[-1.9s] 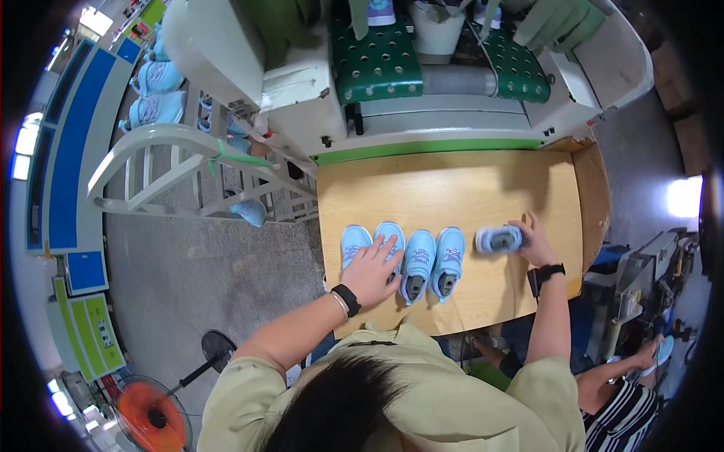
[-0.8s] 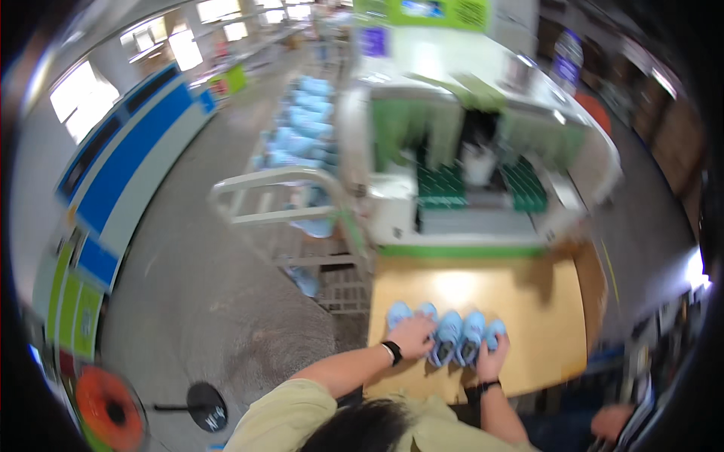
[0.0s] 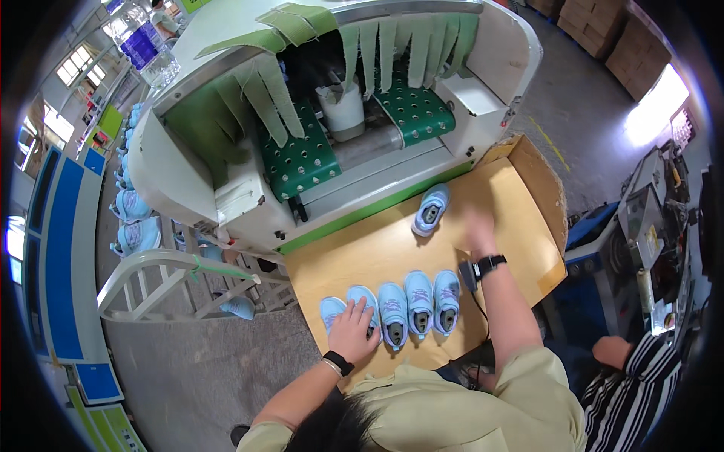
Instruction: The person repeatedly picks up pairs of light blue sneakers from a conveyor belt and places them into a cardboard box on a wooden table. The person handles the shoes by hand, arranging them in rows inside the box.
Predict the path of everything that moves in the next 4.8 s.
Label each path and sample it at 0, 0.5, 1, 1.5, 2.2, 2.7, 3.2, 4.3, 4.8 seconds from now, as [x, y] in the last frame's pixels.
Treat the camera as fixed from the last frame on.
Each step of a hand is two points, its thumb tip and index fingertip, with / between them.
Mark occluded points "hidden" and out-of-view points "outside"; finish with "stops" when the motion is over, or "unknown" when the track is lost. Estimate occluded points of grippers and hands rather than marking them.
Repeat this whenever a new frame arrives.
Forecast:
light blue sneaker: [446, 302] [447, 298] [448, 295] [416, 72] [423, 89] [423, 89] hidden hidden hidden
light blue sneaker: [430, 210] [384, 251] [300, 133] [294, 126] [294, 126] [294, 126] [294, 126] hidden hidden
left hand: [376, 329]/[371, 310] [395, 276]/[362, 252] [320, 138]/[285, 129] [387, 328]/[378, 301] [376, 322]/[372, 301] [387, 331]/[401, 309] [390, 322]/[402, 301] [385, 313]/[400, 294] [391, 329]/[404, 310]
right hand: [465, 209]/[475, 215] [405, 289]/[405, 243] [441, 314]/[464, 284] [430, 98]/[441, 66] [446, 339]/[460, 316] [410, 392]/[424, 386] [348, 450]/outside outside outside

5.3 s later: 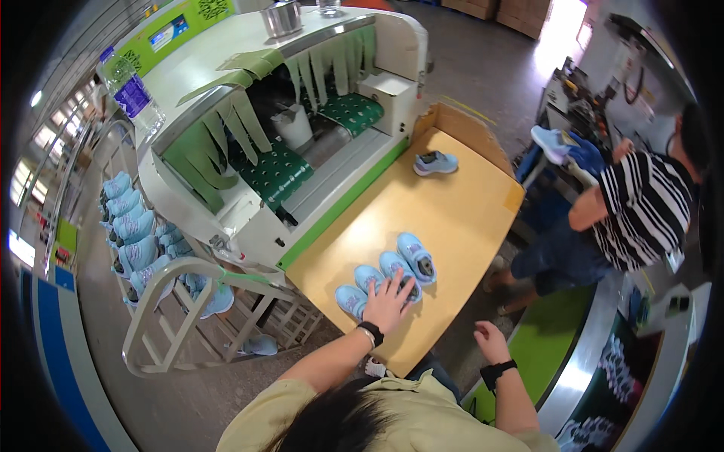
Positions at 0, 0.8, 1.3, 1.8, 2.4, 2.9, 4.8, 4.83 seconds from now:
light blue sneaker: [436, 164] [382, 211] [379, 206] [260, 157] [260, 154] [260, 154] hidden hidden
light blue sneaker: [551, 144] [551, 144] [478, 180] [341, 100] [334, 99] [334, 99] hidden hidden
left hand: [410, 303]/[411, 280] [396, 227]/[373, 204] [393, 217]/[373, 196] [283, 151]/[244, 153] [399, 293]/[381, 273] [402, 293]/[391, 270] [379, 250]/[367, 214] [373, 245]/[363, 213]
right hand: [476, 334]/[478, 325] [410, 182]/[412, 171] [479, 206]/[498, 188] [350, 117]/[349, 88] [449, 291]/[456, 263] [428, 328]/[446, 298] [387, 250]/[371, 228] [394, 246]/[384, 223]

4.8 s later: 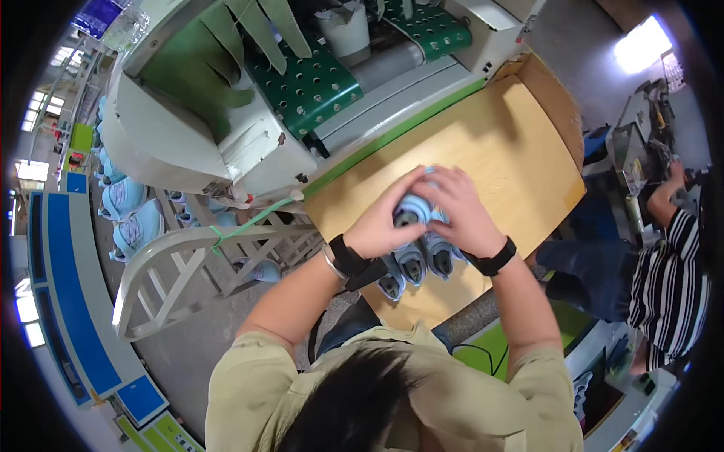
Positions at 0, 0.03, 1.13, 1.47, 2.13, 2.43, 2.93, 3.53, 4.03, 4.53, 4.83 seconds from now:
light blue sneaker: [414, 207] [413, 206] [450, 229] [381, 148] [297, 55] [297, 55] [297, 55] [297, 55] [297, 55] hidden hidden
light blue sneaker: [439, 249] [439, 249] [456, 231] [461, 225] [417, 13] [391, 5] [391, 5] [391, 5] [391, 5] hidden hidden
light blue sneaker: hidden hidden [510, 146] [510, 146] [510, 146] [506, 142] [473, 246] [389, 168] [305, 70] [305, 53] [305, 53]
light blue sneaker: [436, 253] [436, 253] [436, 253] [436, 253] [436, 253] [436, 253] [436, 253] [436, 253] [483, 121] [411, 13] [411, 13]
light blue sneaker: hidden hidden hidden hidden hidden hidden hidden hidden hidden [521, 132] [494, 98]
left hand: [426, 228]/[423, 173] [421, 220]/[419, 171] [439, 234]/[451, 210] [394, 178]/[369, 125] [399, 228]/[401, 200] [347, 238]/[346, 220] [411, 248]/[416, 230] [407, 205]/[369, 147] [345, 69]/[303, 55] [410, 245]/[405, 210] [414, 277]/[412, 244]
right hand: [433, 219]/[423, 189] [442, 216]/[440, 186] [419, 278]/[463, 228] [452, 251]/[466, 222] [427, 26]/[443, 1] [486, 136]/[518, 131] [470, 264]/[493, 241] [440, 260]/[465, 225] [482, 153]/[507, 124] [433, 104]/[455, 75] [476, 123]/[492, 103]

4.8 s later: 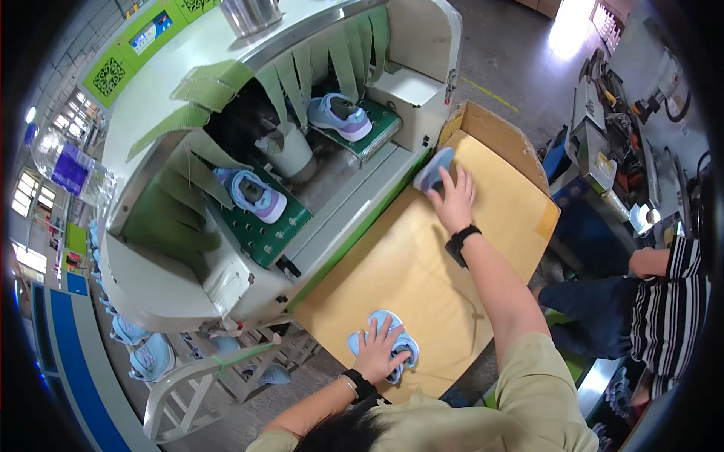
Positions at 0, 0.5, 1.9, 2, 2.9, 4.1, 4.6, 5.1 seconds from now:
light blue sneaker: [434, 171] [433, 216] [422, 322] [422, 322] [422, 322] [432, 300] [333, 126] [311, 119]
light blue sneaker: hidden hidden [631, 198] [631, 198] [631, 198] [254, 222] [234, 218] [234, 218]
left hand: [409, 356]/[400, 328] [409, 355]/[400, 329] [393, 330]/[390, 305] [395, 331]/[391, 305] [405, 352]/[397, 324] [296, 224]/[243, 221] [374, 324]/[346, 293] [417, 341]/[408, 317]
right hand: [428, 197]/[437, 172] [435, 239]/[454, 210] [410, 377]/[429, 338] [411, 377]/[430, 338] [467, 268]/[483, 254] [434, 306]/[448, 276] [360, 150]/[364, 104] [447, 361]/[459, 325]

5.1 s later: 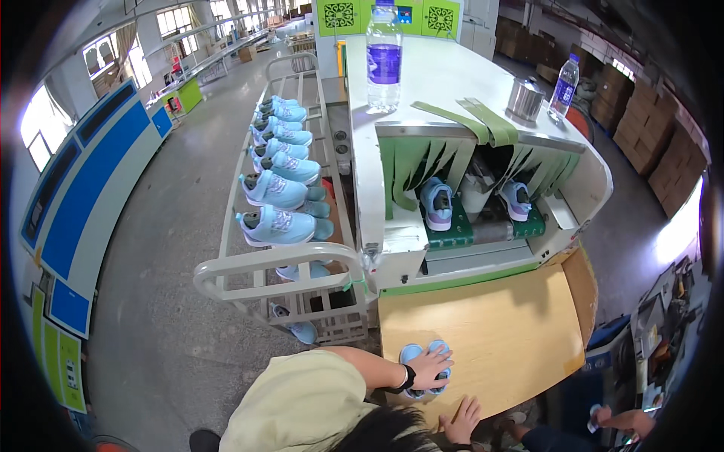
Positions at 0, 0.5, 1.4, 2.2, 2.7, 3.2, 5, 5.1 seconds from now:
light blue sneaker: [595, 418] [595, 418] [565, 286] [467, 365] [466, 367] [464, 368] [504, 313] [516, 294]
light blue sneaker: hidden hidden hidden hidden hidden [548, 293] [440, 204] [444, 208]
left hand: [444, 382]/[450, 362] [445, 381]/[450, 361] [437, 388]/[443, 368] [451, 382]/[456, 363] [455, 382]/[459, 361] [448, 384]/[458, 361] [460, 225]/[435, 199] [461, 230]/[436, 203]
right hand: [440, 418]/[469, 397] [438, 416]/[468, 399] [551, 284]/[554, 282] [458, 380]/[479, 368] [459, 381]/[479, 370] [456, 382]/[476, 372] [498, 337]/[520, 320] [511, 317]/[534, 300]

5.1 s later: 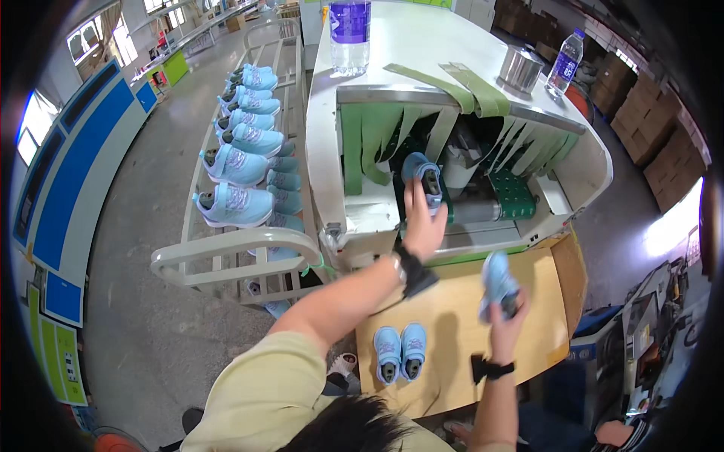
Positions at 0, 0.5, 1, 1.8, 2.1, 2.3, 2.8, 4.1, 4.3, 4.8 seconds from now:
light blue sneaker: [499, 287] [502, 162] [502, 162] [502, 162] [502, 162] [502, 162] hidden hidden hidden hidden
light blue sneaker: [422, 182] [420, 161] [420, 161] [420, 161] [420, 161] hidden hidden hidden hidden hidden
light blue sneaker: hidden hidden [551, 368] [551, 368] [499, 292] [518, 310] [472, 260] [433, 165] stops
light blue sneaker: [413, 351] [413, 351] [413, 351] [413, 351] [413, 351] [413, 351] [418, 351] [512, 170] stops
light blue sneaker: hidden hidden hidden hidden hidden hidden hidden [538, 283] [528, 281] [437, 333]
left hand: [443, 207]/[416, 175] [402, 378]/[412, 347] [404, 376]/[420, 341] [402, 378]/[415, 344] [396, 378]/[410, 345] [416, 354]/[419, 326] [469, 289]/[460, 242] [400, 364]/[408, 346] [394, 364]/[402, 347] [406, 357]/[413, 333]
right hand: [494, 306]/[520, 289] [487, 242]/[504, 219] [418, 401]/[447, 379] [461, 351]/[478, 340] [471, 302]/[501, 286] [498, 314]/[525, 311] [401, 369]/[422, 344] [510, 264]/[528, 253] [509, 265]/[525, 264] [432, 352]/[443, 335]

